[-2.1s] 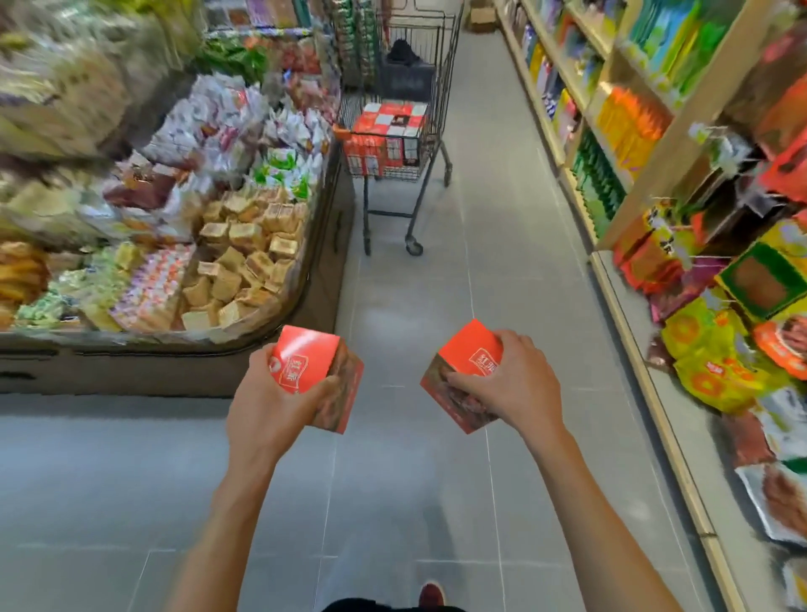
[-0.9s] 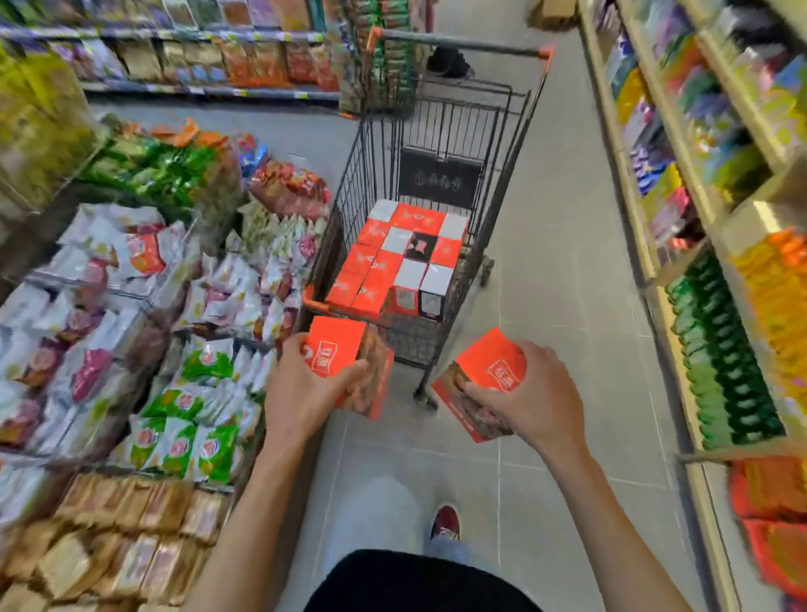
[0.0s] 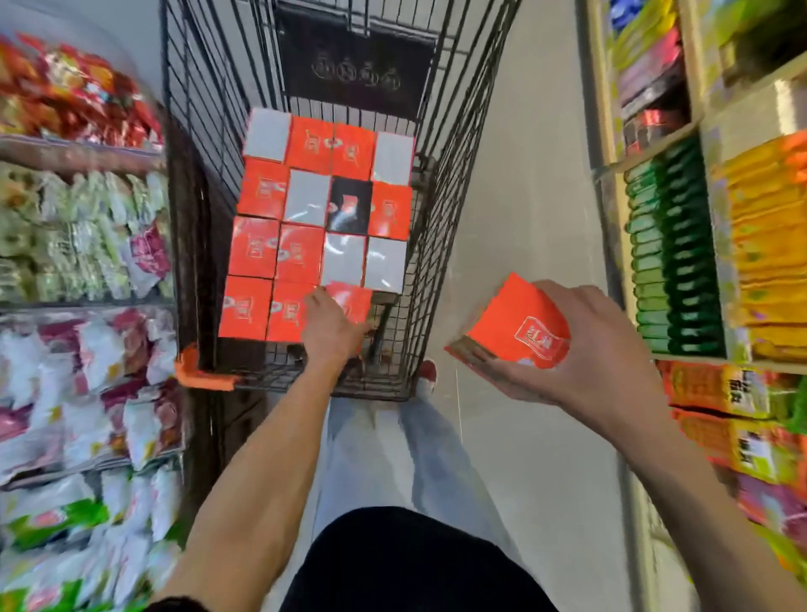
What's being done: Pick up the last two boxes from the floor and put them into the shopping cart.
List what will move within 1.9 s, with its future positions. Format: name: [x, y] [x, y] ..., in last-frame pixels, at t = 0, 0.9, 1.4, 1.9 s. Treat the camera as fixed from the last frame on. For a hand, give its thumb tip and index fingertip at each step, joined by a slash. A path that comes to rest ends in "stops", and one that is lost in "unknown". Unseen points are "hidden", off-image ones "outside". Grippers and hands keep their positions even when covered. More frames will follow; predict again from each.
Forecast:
red-orange carton box: [347, 307] [327, 313] stops
red-orange carton box: [514, 334] [432, 289] [372, 295] [374, 311]
left hand: [376, 322]/[324, 299] [163, 262]/[135, 234] [172, 283]/[169, 286] [177, 281]/[179, 283]
right hand: [484, 361]/[528, 289] [401, 303]/[458, 234] [342, 287]/[409, 265] [349, 301]/[409, 286]

